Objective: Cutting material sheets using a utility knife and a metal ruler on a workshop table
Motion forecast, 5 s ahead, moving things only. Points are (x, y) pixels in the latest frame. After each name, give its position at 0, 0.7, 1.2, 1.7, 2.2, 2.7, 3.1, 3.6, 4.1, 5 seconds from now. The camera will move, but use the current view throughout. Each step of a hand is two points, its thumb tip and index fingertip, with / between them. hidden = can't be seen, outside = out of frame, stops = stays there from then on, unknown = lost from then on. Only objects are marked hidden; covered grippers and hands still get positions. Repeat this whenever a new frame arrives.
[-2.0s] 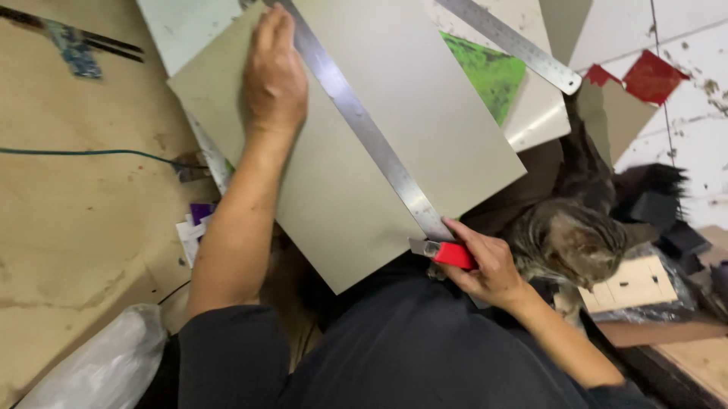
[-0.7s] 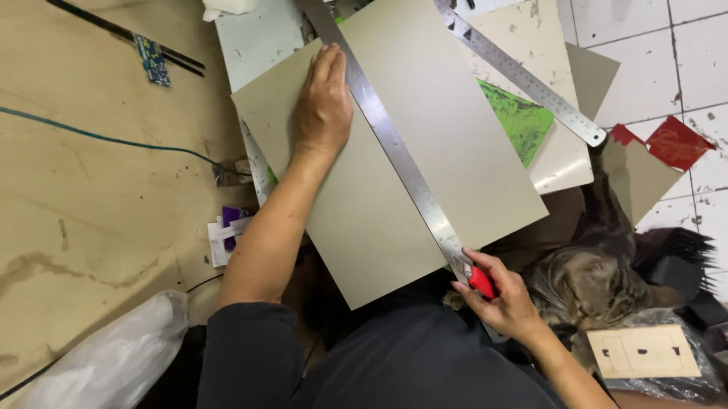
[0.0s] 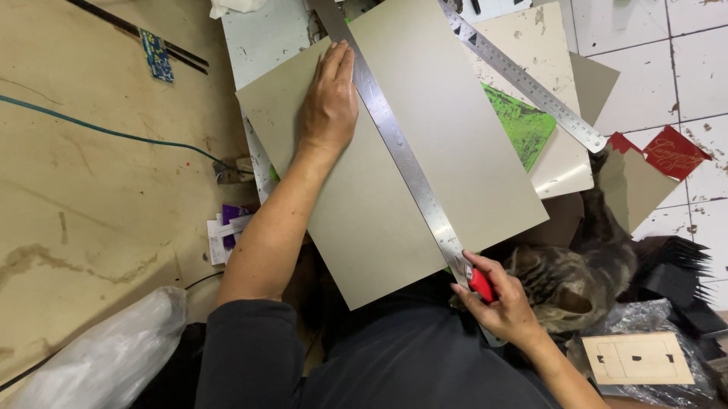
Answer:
red utility knife: (481, 284) (481, 282) (479, 284) (479, 284) (480, 284) (491, 276) (502, 185) (379, 46) (366, 37) (490, 276)
long steel ruler: (407, 165) (408, 164) (408, 168) (413, 178) (411, 169) (413, 170) (410, 159) (404, 155) (404, 149) (420, 179)
left hand: (346, 79)/(348, 48) (345, 78)/(347, 50) (344, 78)/(349, 50) (338, 73)/(348, 50) (384, 95)/(351, 53) (399, 130)/(357, 71) (416, 156)/(368, 69) (412, 175)/(363, 78) (417, 172)/(380, 76) (420, 171)/(364, 72)
right hand: (456, 291)/(467, 253) (457, 290)/(468, 253) (457, 291)/(468, 255) (456, 291)/(465, 256) (457, 290)/(468, 257) (473, 283)/(477, 251) (497, 213)/(502, 166) (397, 77)/(383, 46) (393, 73)/(369, 38) (516, 340)/(502, 281)

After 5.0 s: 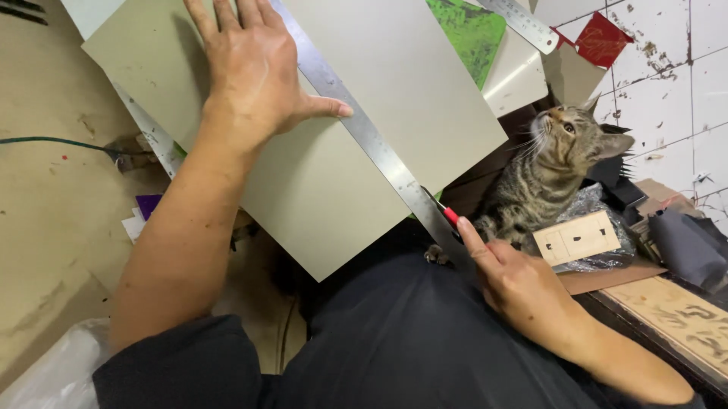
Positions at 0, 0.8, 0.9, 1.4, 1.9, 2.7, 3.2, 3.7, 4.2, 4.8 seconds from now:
red utility knife: (452, 217) (384, 74) (321, 9) outside (322, 49) (458, 229) (341, 20) outside (287, 2) (449, 213)
long steel ruler: (358, 125) (332, 95) (328, 91) (327, 89) (344, 108) (354, 120) (329, 88) (325, 87) (336, 99) (351, 114)
large grey board sheet: (307, 102) (309, 90) (305, 86) (304, 84) (309, 92) (307, 94) (306, 83) (300, 83) (308, 87) (306, 91)
left hand: (356, 115)/outside (353, 115)/outside (348, 118)/outside (349, 118)/(268, 4) (353, 114)/outside (354, 113)/outside (345, 113)/outside (342, 115)/(255, 9) (351, 113)/outside (355, 110)/outside
right hand: (485, 274)/(464, 221) (419, 126)/(394, 65) (354, 60)/(319, 3) outside (374, 100)/(324, 45) (490, 285)/(468, 230) (381, 74)/(343, 17) outside (345, 56)/(291, 1) (483, 266)/(461, 214)

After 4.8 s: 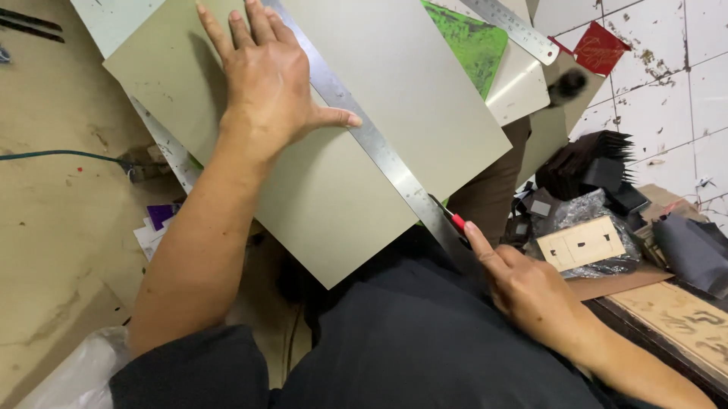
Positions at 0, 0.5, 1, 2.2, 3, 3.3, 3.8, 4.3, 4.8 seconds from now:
red utility knife: (458, 224) (465, 238) (383, 78) (334, 64) (464, 228) (388, 83) outside (321, 53) (454, 222)
long steel ruler: (362, 130) (364, 134) (345, 115) (349, 113) (358, 125) (343, 106) (333, 98) (351, 120) (360, 126)
left hand: (366, 126)/(267, 8) (363, 127)/(265, 10) (356, 127)/(263, 9) (359, 125)/(267, 8) (358, 121)/(259, 0) (360, 124)/(266, 5) (350, 127)/(267, 16) (357, 124)/(266, 7) (361, 118)/(260, 1)
right hand: (493, 276)/(470, 225) (497, 291)/(477, 241) (416, 132)/(385, 75) (379, 109)/(334, 61) (503, 282)/(474, 227) (432, 136)/(395, 76) outside (371, 104)/(323, 50) (483, 276)/(465, 223)

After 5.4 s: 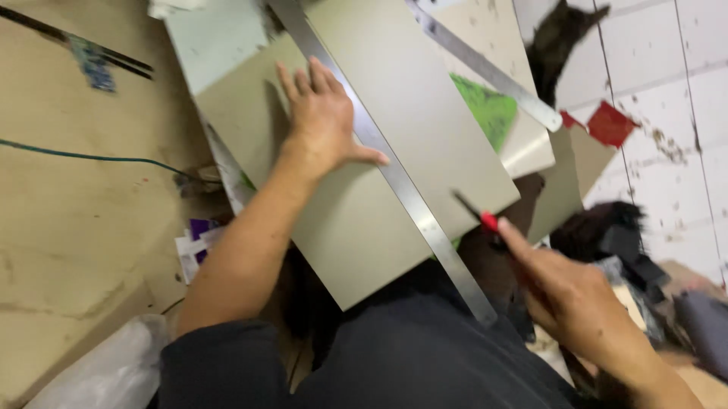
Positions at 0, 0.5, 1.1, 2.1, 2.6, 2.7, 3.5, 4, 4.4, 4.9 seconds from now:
red utility knife: (490, 223) (327, 32) (367, 102) (432, 135) (319, 27) (319, 31) (453, 232) (478, 265) (369, 72) (325, 22)
long steel ruler: (384, 159) (373, 145) (385, 162) (379, 149) (371, 143) (373, 143) (392, 169) (388, 165) (374, 142) (375, 148)
left hand: (390, 166)/(324, 67) (381, 169)/(327, 76) (389, 166)/(329, 71) (391, 164)/(327, 64) (384, 165)/(327, 70) (386, 164)/(335, 70) (394, 162)/(327, 67) (388, 162)/(320, 63) (382, 162)/(323, 69) (382, 162)/(328, 82)
right hand: (522, 285)/(499, 228) (354, 71)/(333, 38) (400, 139)/(368, 98) (457, 177)/(436, 130) (345, 67)/(327, 31) (348, 72)/(326, 33) (488, 285)/(458, 229) (518, 319)/(490, 265) (392, 109)/(372, 71) (352, 62)/(330, 28)

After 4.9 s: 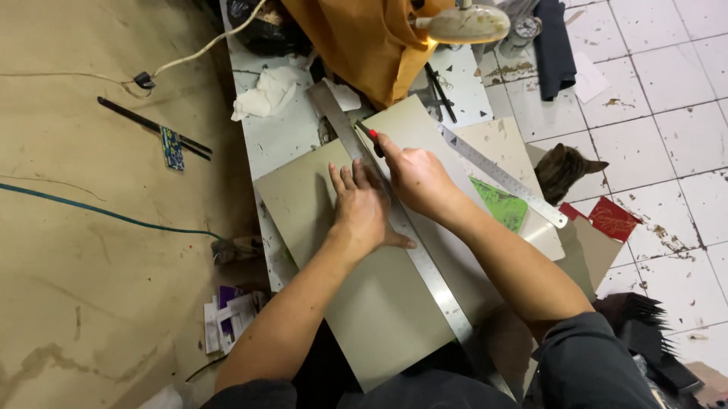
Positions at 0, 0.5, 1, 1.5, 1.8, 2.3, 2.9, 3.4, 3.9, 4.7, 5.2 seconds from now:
red utility knife: (374, 137) (374, 137) (368, 135) (382, 165) (451, 275) (497, 358) (401, 167) (365, 138) (442, 260) (477, 253) (365, 134)
long steel ruler: (407, 236) (408, 234) (405, 233) (406, 233) (414, 245) (416, 251) (402, 226) (401, 229) (409, 242) (407, 233) (398, 226)
left hand: (414, 249)/(369, 179) (411, 249)/(370, 174) (413, 250)/(370, 173) (411, 248)/(369, 175) (419, 249)/(368, 166) (417, 247)/(364, 164) (409, 249)/(365, 167) (414, 248)/(374, 168) (416, 249)/(366, 165) (415, 246)/(366, 162) (407, 247)/(363, 170)
right hand: (394, 168)/(378, 142) (391, 164)/(378, 138) (383, 159)/(371, 136) (402, 191)/(388, 170) (481, 320)/(454, 269) outside/(509, 361) (421, 196)/(402, 168) (392, 163)/(370, 139) (472, 305)/(446, 258) (506, 301)/(482, 252) (383, 161)/(369, 142)

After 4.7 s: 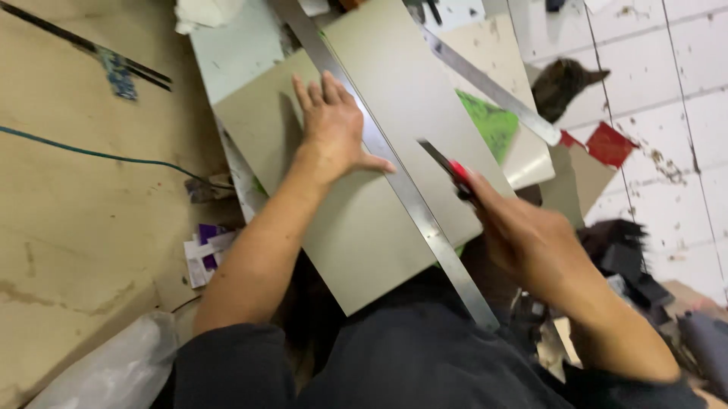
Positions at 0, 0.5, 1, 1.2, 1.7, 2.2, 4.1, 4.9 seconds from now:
red utility knife: (460, 174) (334, 42) (368, 100) (434, 205) (479, 277) (524, 153) outside (570, 329)
long steel ruler: (388, 160) (378, 153) (387, 165) (392, 171) (396, 175) (388, 164) hidden (420, 159)
large grey board sheet: (370, 153) (363, 151) (366, 152) (362, 155) (361, 154) (329, 184) hidden hidden
narrow grey board offcut: hidden hidden hidden hidden hidden (431, 131) outside outside
right hand: (489, 223)/(464, 171) (356, 75)/(338, 52) (393, 134)/(369, 99) (467, 251)/(439, 201) (511, 332)/(489, 276) (510, 177)/(527, 175) outside (557, 336)/(567, 337)

